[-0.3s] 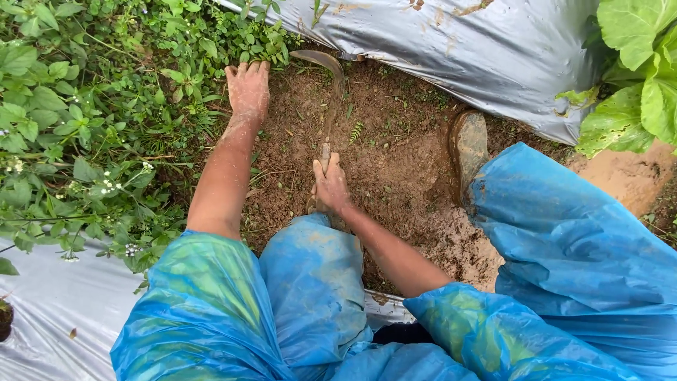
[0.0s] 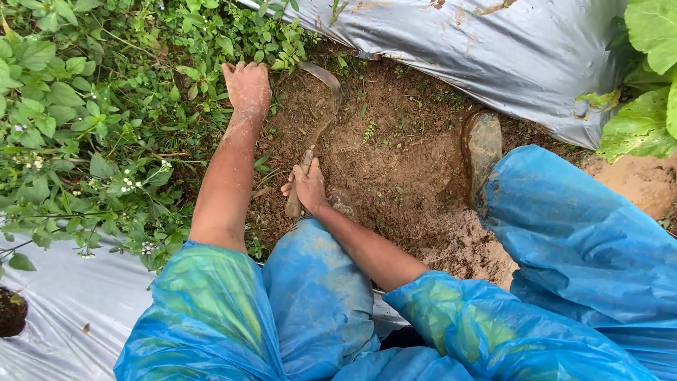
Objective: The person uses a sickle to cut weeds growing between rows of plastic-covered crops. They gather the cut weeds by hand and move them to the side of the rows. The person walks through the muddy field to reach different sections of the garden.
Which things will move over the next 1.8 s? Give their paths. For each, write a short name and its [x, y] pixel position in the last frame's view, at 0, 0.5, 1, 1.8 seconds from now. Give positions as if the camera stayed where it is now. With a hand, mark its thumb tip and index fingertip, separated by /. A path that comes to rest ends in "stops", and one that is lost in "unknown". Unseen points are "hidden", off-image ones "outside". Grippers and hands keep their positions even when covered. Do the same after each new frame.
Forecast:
curved sickle with wooden handle: [320, 129] [298, 130] [305, 129] [269, 134]
left hand: [259, 88]/[261, 72] [261, 94]/[256, 69] [247, 94]/[252, 79] [237, 112]/[242, 94]
right hand: [295, 167]/[300, 168] [272, 165]/[275, 168] [278, 160]/[281, 163] [254, 172]/[259, 178]

